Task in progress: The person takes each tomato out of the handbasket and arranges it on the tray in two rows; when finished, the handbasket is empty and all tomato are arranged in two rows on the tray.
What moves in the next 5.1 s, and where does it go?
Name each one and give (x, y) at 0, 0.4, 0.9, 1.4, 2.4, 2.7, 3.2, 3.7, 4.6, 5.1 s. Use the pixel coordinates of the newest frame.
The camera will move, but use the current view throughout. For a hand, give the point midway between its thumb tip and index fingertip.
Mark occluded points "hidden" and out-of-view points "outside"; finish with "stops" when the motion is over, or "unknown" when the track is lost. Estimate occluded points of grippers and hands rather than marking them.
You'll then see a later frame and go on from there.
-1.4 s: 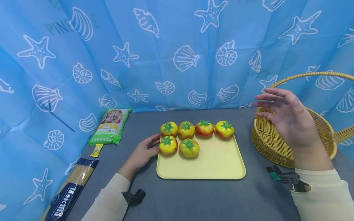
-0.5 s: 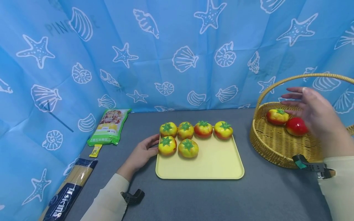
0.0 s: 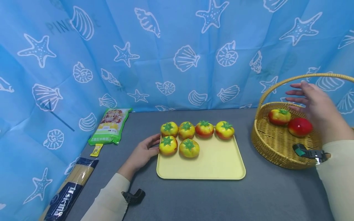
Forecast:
yellow-red tomato: (280, 117) (280, 117) (280, 117) (276, 117) (274, 116) (275, 111) (276, 109) (280, 107) (274, 116) (253, 125)
right hand: (298, 85) (298, 89) (286, 100) (279, 110) (275, 114) (277, 109) (276, 107) (279, 104) (272, 113) (254, 124)

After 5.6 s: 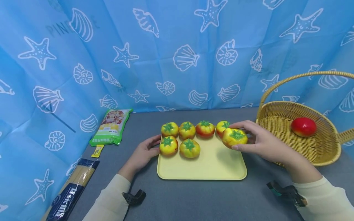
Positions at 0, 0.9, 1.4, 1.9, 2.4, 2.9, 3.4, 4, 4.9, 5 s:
yellow-red tomato: (235, 138) (213, 146) (209, 147) (208, 146) stops
right hand: (234, 138) (214, 146) (212, 147) (212, 145) (215, 141) (225, 130) (247, 116) (281, 103) (324, 102) (325, 103)

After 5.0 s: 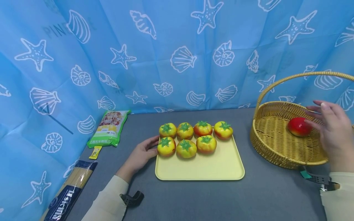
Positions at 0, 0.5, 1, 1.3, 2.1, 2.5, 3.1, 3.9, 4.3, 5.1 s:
yellow tomato with red underside: (300, 126) (300, 126) (295, 125) (291, 126) (291, 122) (292, 117) (284, 116) (267, 117) (250, 123) (237, 133)
right hand: (320, 103) (311, 107) (295, 118) (291, 124) (291, 120) (292, 114) (281, 113) (268, 119) (252, 124) (237, 133)

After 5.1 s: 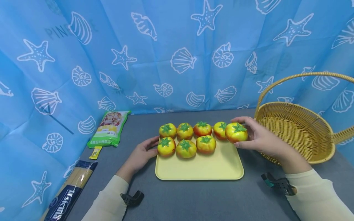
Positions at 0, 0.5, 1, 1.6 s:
yellow tomato with red underside: (236, 133) (230, 144) (228, 146) (227, 145)
right hand: (236, 133) (230, 145) (228, 147) (227, 145)

